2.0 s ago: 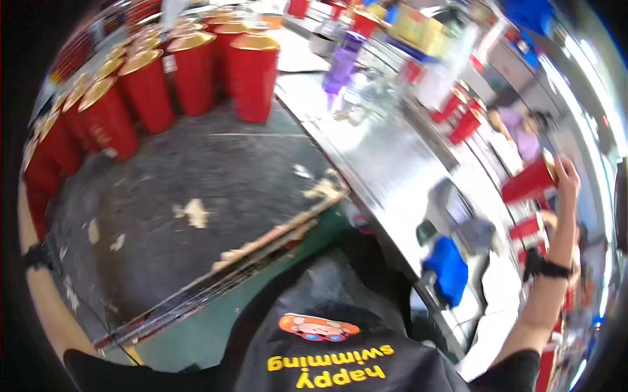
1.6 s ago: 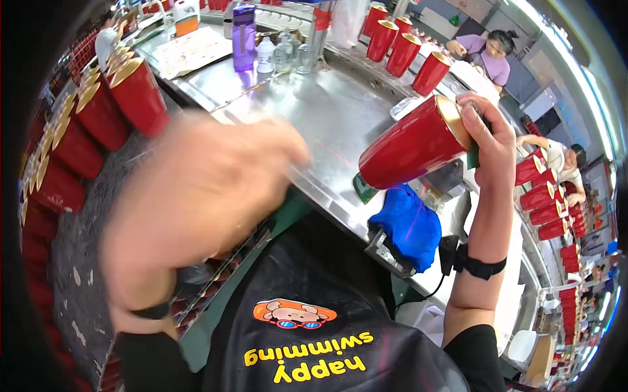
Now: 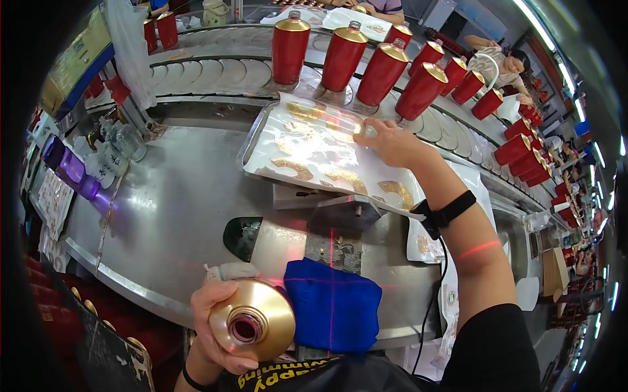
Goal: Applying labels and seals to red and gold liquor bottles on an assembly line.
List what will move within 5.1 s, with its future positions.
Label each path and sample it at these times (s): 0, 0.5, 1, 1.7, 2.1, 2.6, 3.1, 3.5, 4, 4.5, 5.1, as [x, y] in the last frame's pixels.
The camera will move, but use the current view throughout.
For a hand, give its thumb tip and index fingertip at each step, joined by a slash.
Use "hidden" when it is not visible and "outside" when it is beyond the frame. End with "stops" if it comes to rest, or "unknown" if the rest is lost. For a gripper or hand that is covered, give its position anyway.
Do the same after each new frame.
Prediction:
red liquor bottle with gold top: [251, 321] [250, 317] [259, 307] [221, 266] [217, 263] [248, 287] [266, 298] [265, 315] [268, 310] [265, 309] [264, 305]
curved gold decal: hidden [380, 162] [418, 159] [449, 194] [457, 188] [420, 180] [229, 280] [265, 278] [268, 271] [268, 267] [268, 264]
left hand: [258, 385]/[226, 286] [255, 367]/[223, 272] [276, 355]/[222, 262] [165, 235]/[206, 221] [155, 235]/[199, 218] [282, 304]/[205, 257] [294, 314]/[220, 276] [247, 333]/[231, 265] [242, 325]/[239, 263] [231, 316]/[235, 265] [232, 315]/[235, 262]
right hand: [386, 149]/[358, 140] [395, 159]/[406, 160] [433, 168]/[439, 176] [457, 197]/[463, 198] [464, 176]/[465, 189] [434, 172]/[437, 186] [247, 306]/[270, 293] [294, 308]/[308, 307] [301, 286]/[299, 289] [291, 304]/[291, 276] [293, 297]/[293, 273]

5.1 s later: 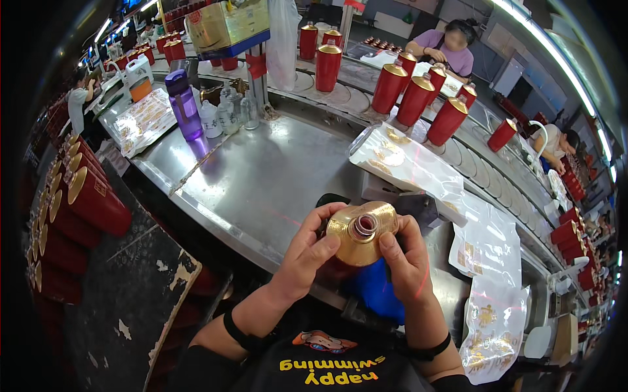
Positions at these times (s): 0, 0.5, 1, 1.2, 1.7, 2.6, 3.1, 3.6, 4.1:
curved gold decal: [373, 211] [376, 212] [378, 214] [379, 213] [378, 213] [377, 216] [378, 214] [382, 219] [384, 228]
left hand: [337, 235]/[345, 207] [339, 233]/[345, 206] [340, 223]/[347, 209] [337, 220]/[346, 207] [340, 228]/[348, 211] [357, 282]/[342, 231] [360, 286]/[330, 229] [350, 253]/[327, 203] [362, 257]/[336, 210]
right hand: [381, 240]/[381, 230] [372, 244]/[380, 226] [373, 245]/[379, 223] [373, 245]/[379, 223] [372, 249]/[379, 222] [368, 251]/[378, 224] [371, 250]/[380, 225] [381, 240]/[380, 226] [375, 246]/[379, 226]

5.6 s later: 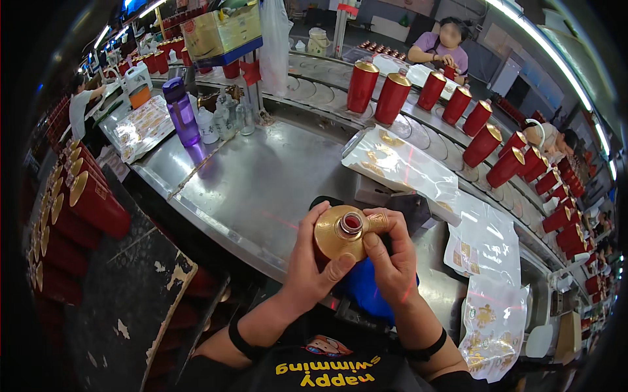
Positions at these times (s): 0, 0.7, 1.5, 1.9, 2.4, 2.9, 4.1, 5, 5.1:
curved gold decal: [374, 222] [375, 219] [362, 232] [362, 232] [361, 233] [362, 233] [359, 231] [360, 237] [360, 237]
dark green plastic scraper: hidden hidden hidden hidden hidden hidden [383, 266] [379, 248] [379, 248]
left hand: [351, 256]/[331, 206] [351, 250]/[333, 206] [312, 216]/[331, 204] [343, 252]/[330, 201] [340, 247]/[328, 203] [342, 245]/[330, 204] [349, 263]/[326, 212] [335, 249]/[325, 216] [339, 250]/[328, 215]
right hand: [367, 235]/[367, 225] [368, 229]/[372, 224] [368, 247]/[366, 219] [359, 249]/[364, 213] [359, 248]/[365, 214] [358, 249]/[365, 214] [378, 255]/[376, 236] [364, 252]/[371, 216] [361, 254]/[370, 216]

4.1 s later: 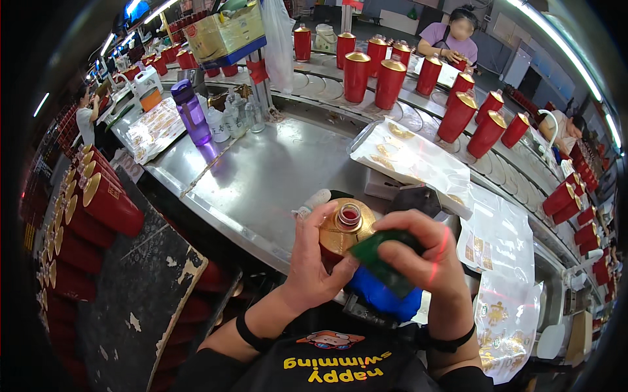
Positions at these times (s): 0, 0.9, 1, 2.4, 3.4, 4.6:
curved gold decal: [364, 223] [365, 230] [365, 230] [363, 229] [346, 239] [345, 239]
dark green plastic scraper: [387, 259] [384, 241] [384, 241] hidden [385, 241] [385, 237]
left hand: [354, 256]/[330, 205] [339, 242]/[329, 210] [343, 243]/[332, 209] [350, 244]/[335, 196] [329, 215]/[347, 201] [332, 229]/[347, 195]
right hand: [381, 248]/[379, 229] [369, 245]/[376, 208] [366, 247]/[374, 209] [376, 229]/[368, 209] [359, 243]/[365, 211] [363, 240]/[365, 211]

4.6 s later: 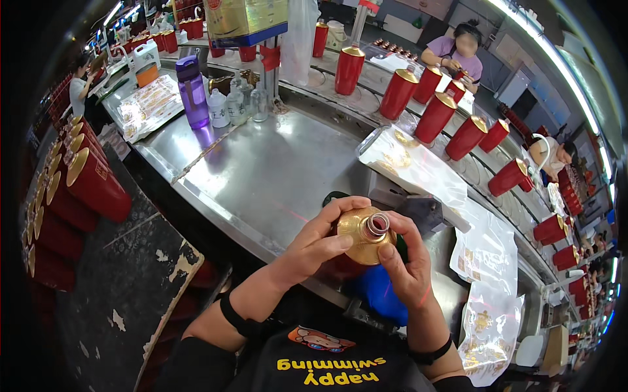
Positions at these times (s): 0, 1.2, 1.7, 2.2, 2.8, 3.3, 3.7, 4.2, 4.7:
red liquor bottle with gold top: [360, 245] [358, 241] [364, 238] [359, 241] [360, 239] [362, 240] [360, 237] [351, 227] [350, 227]
curved gold decal: [362, 247] [359, 246] [375, 242] [360, 240] [364, 243] [364, 242] [361, 237] [353, 229] [352, 229]
dark green plastic scraper: [401, 248] [406, 273] [417, 259] [414, 261] [412, 256] [400, 251] [398, 245] hidden hidden
left hand: [353, 237]/[366, 202] [353, 270]/[345, 205] [368, 258]/[366, 248] [338, 244]/[336, 226] [356, 236]/[348, 205] [359, 241]/[352, 202] [365, 249]/[353, 201] [336, 223]/[339, 186] [349, 238]/[337, 187]
right hand: [381, 250]/[382, 220] [407, 261]/[409, 253] [413, 254]/[417, 233] [376, 257]/[386, 250] [391, 247]/[398, 245] [377, 248]/[388, 210] [383, 238]/[381, 212] [379, 246]/[385, 212] [372, 249]/[383, 211]

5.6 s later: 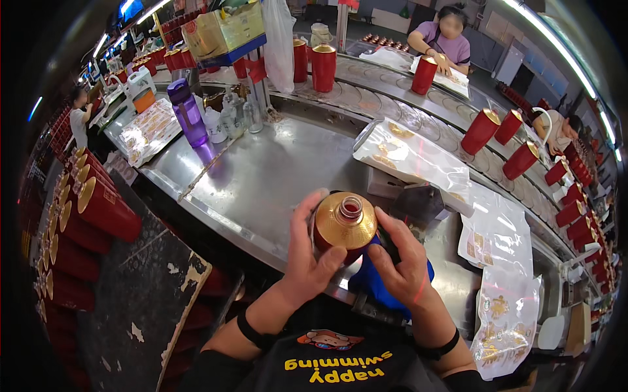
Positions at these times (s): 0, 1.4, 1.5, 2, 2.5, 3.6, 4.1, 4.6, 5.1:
left hand: [346, 248]/[323, 199] [323, 213]/[338, 198] [327, 213]/[340, 197] [329, 202]/[349, 194] [331, 207]/[350, 191] [333, 257]/[336, 247] [351, 267]/[357, 256] [354, 270]/[352, 255] [370, 249]/[336, 191]
right hand: [373, 248]/[380, 212] [362, 235]/[368, 202] [360, 233]/[364, 204] [363, 231]/[360, 206] [365, 230]/[362, 206] [364, 231]/[361, 205] [363, 231]/[361, 206] [364, 236]/[364, 205] [401, 197]/[402, 186]

